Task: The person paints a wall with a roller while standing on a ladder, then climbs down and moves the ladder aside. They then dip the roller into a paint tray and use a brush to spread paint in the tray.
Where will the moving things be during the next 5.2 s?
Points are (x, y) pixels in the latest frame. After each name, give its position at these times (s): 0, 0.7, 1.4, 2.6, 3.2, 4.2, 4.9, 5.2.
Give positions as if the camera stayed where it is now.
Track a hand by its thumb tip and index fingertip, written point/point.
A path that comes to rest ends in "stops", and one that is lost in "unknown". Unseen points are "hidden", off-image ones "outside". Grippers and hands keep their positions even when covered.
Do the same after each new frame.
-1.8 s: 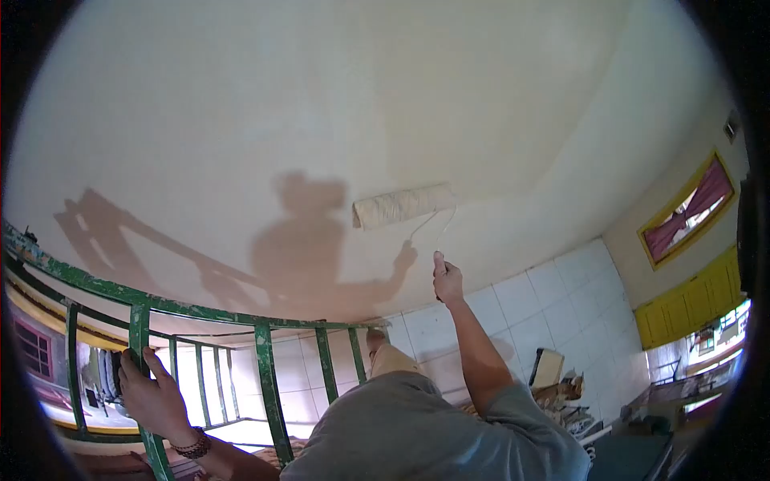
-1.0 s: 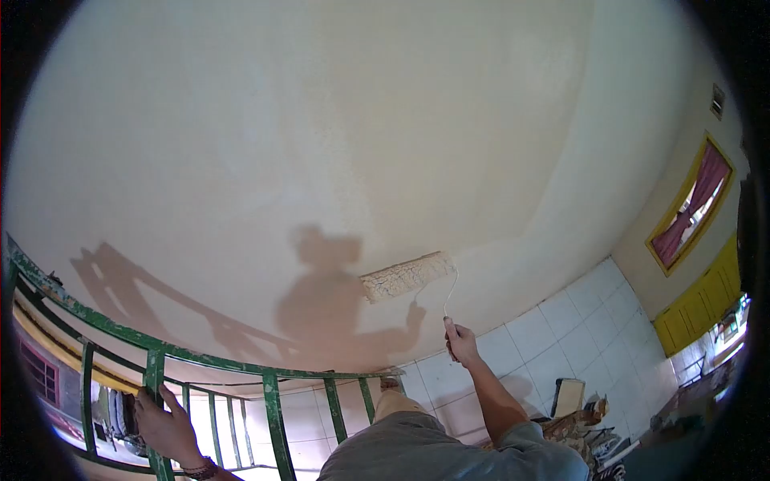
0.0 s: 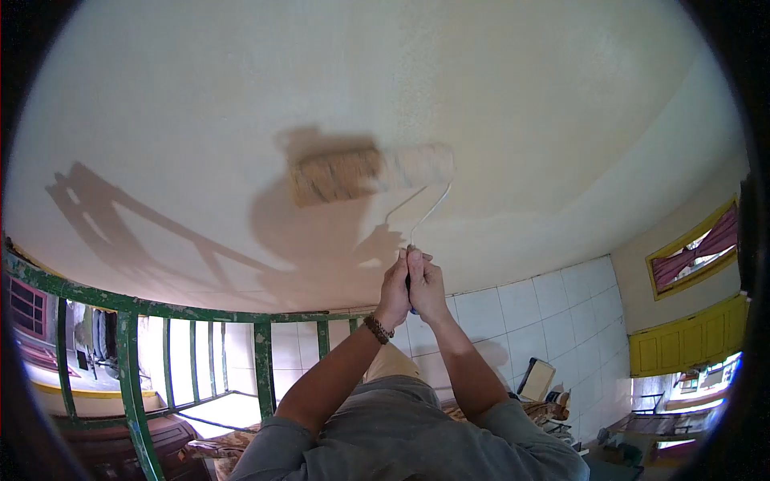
paint roller with blue handle: (373, 173) (374, 160) (364, 182) (342, 103) (351, 66) (363, 79) hidden (334, 83)
left hand: (399, 251)/(425, 259) (393, 245)/(409, 250) (383, 255)/(398, 261) (390, 225)/(382, 245) (388, 201)/(382, 224) (416, 186)/(419, 206) outside/(428, 17) (378, 194)/(389, 213)
right hand: (412, 254)/(403, 261) (407, 245)/(390, 259) (395, 256)/(383, 271) (381, 219)/(364, 227) (380, 203)/(363, 205) (418, 186)/(402, 199) outside/(377, 29) (380, 194)/(366, 209)

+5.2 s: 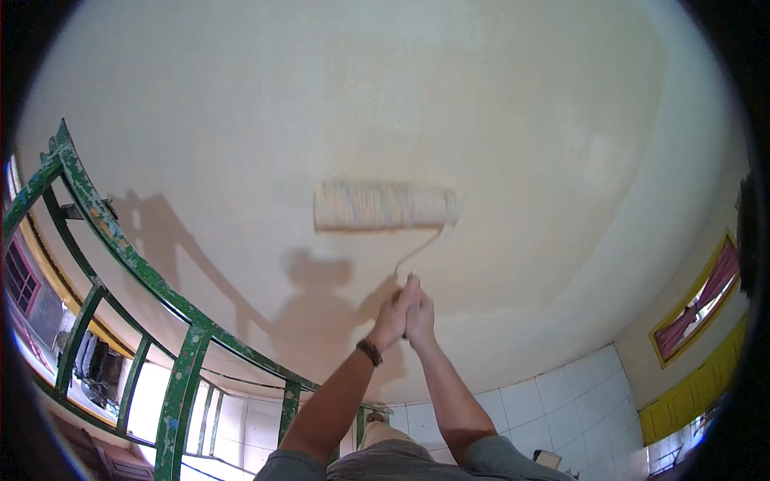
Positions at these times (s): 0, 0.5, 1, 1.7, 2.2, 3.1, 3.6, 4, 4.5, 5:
paint roller with blue handle: (387, 204) (400, 21) (382, 194) (389, 52) outside (384, 81) outside outside hidden outside
left hand: (412, 283)/(416, 299) (434, 123)/(440, 159) (421, 284)/(421, 299) (424, 163)/(425, 182) (424, 82)/(430, 115) (428, 176)/(425, 198) outside outside/(454, 24) unknown
right hand: (413, 284)/(400, 296) (435, 137)/(413, 162) (422, 287)/(403, 296) (430, 165)/(410, 180) (426, 96)/(406, 112) (416, 190)/(409, 197) outside outside/(416, 30) outside (433, 70)/(416, 113)

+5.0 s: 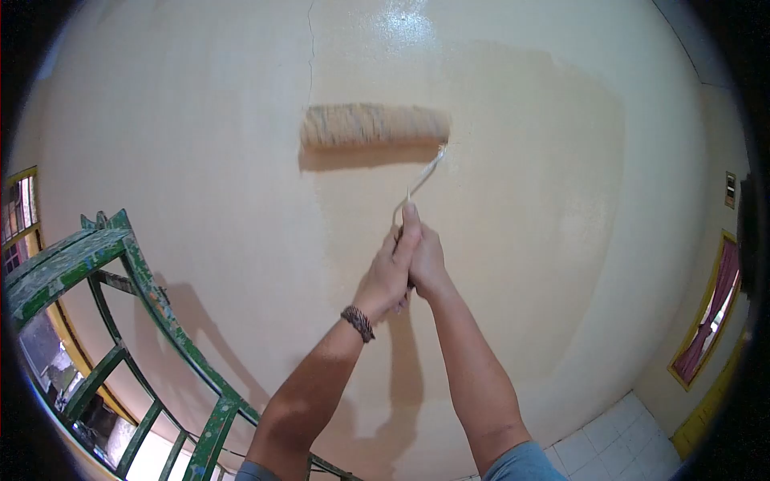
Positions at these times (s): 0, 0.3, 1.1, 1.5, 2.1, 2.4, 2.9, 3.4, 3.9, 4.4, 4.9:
paint roller with blue handle: (377, 126) (405, 56) (423, 80) (418, 27) (420, 260) (396, 153) (387, 205) (387, 293) (415, 220) (445, 159) (417, 116)
left hand: (409, 226)/(413, 241) (461, 174)/(442, 187) (465, 158)/(456, 193) (461, 86)/(463, 140) (467, 343)/(457, 341) (467, 232)/(462, 244) (428, 299)/(422, 292) (391, 382)/(386, 373) (418, 317)/(425, 332) (464, 254)/(473, 274) (470, 193)/(491, 223)
right hand: (409, 209)/(400, 241) (449, 146)/(433, 185) (461, 156)/(448, 184) (459, 83)/(437, 112) (465, 323)/(458, 348) (456, 225)/(454, 253) (423, 286)/(412, 305) (405, 368)/(388, 378) (431, 300)/(418, 327) (474, 239)/(462, 271) (468, 185)/(471, 216)

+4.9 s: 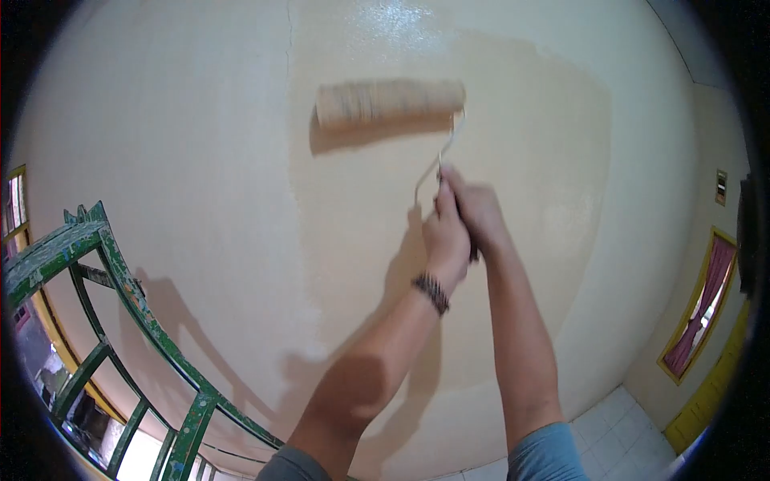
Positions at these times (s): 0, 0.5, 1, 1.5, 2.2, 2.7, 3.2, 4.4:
paint roller with blue handle: (391, 102) (380, 124) (353, 46) (345, 187) (351, 261) (355, 293) (366, 300) (364, 365)
left hand: (445, 179)/(468, 212) (411, 217)/(428, 227) (389, 109)/(420, 135) (372, 281)/(388, 292) (368, 347)/(379, 349) (378, 376)/(386, 372) (388, 371)/(405, 375) (376, 418)/(394, 430)
right hand: (445, 172)/(449, 205) (425, 200)/(431, 235) (398, 97)/(417, 137) (377, 264)/(391, 292) (380, 331)/(363, 350) (389, 361)/(378, 380) (398, 358)/(392, 379) (389, 412)/(383, 429)

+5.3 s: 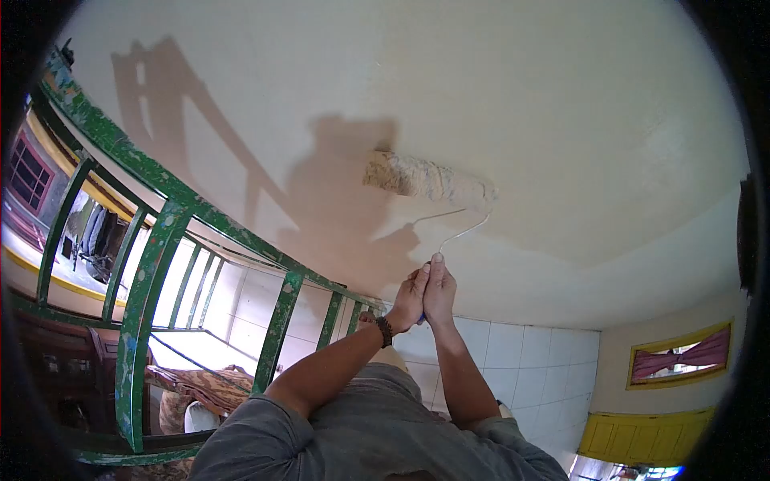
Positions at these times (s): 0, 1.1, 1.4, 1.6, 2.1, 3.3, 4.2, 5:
paint roller with blue handle: (430, 182) (405, 236) (431, 257) (478, 274) (525, 254) (524, 243) (644, 148) (633, 156)
left hand: (424, 266)/(437, 279) (403, 298)/(415, 310) (429, 325)/(427, 330) (434, 337)/(417, 345) (340, 291)/(330, 305) (293, 293)/(276, 299) (297, 292)/(281, 282) (300, 291)/(286, 275)
right hand: (437, 259)/(420, 276) (413, 292)/(399, 305) (432, 318)/(418, 326) (478, 330)/(463, 339) (538, 307)/(522, 323) (529, 298)/(511, 314) (638, 233)/(613, 250) (626, 239)/(598, 256)

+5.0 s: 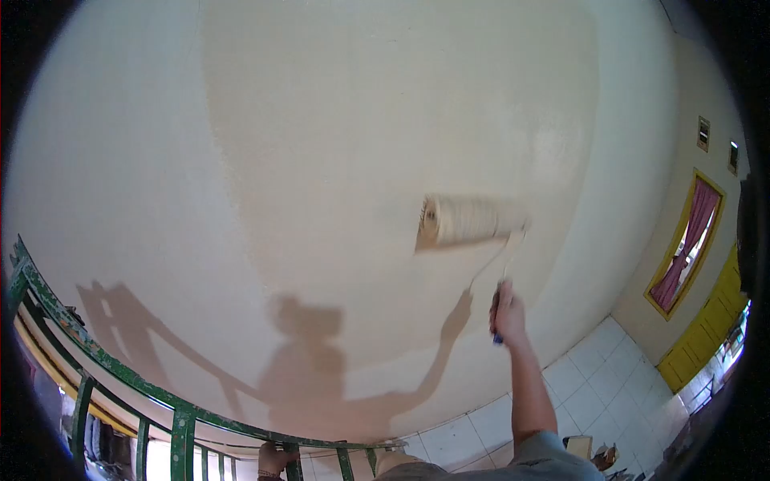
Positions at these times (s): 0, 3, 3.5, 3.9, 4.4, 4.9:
paint roller with blue handle: (474, 219) (599, 26) (600, 37) (600, 57) (599, 81) (590, 152)
left hand: (299, 454)/(284, 447) (332, 374)/(340, 389) (333, 352)/(340, 370) unknown
right hand: (509, 280)/(498, 308) (625, 82)/(620, 106) (633, 95)/(624, 116) unknown

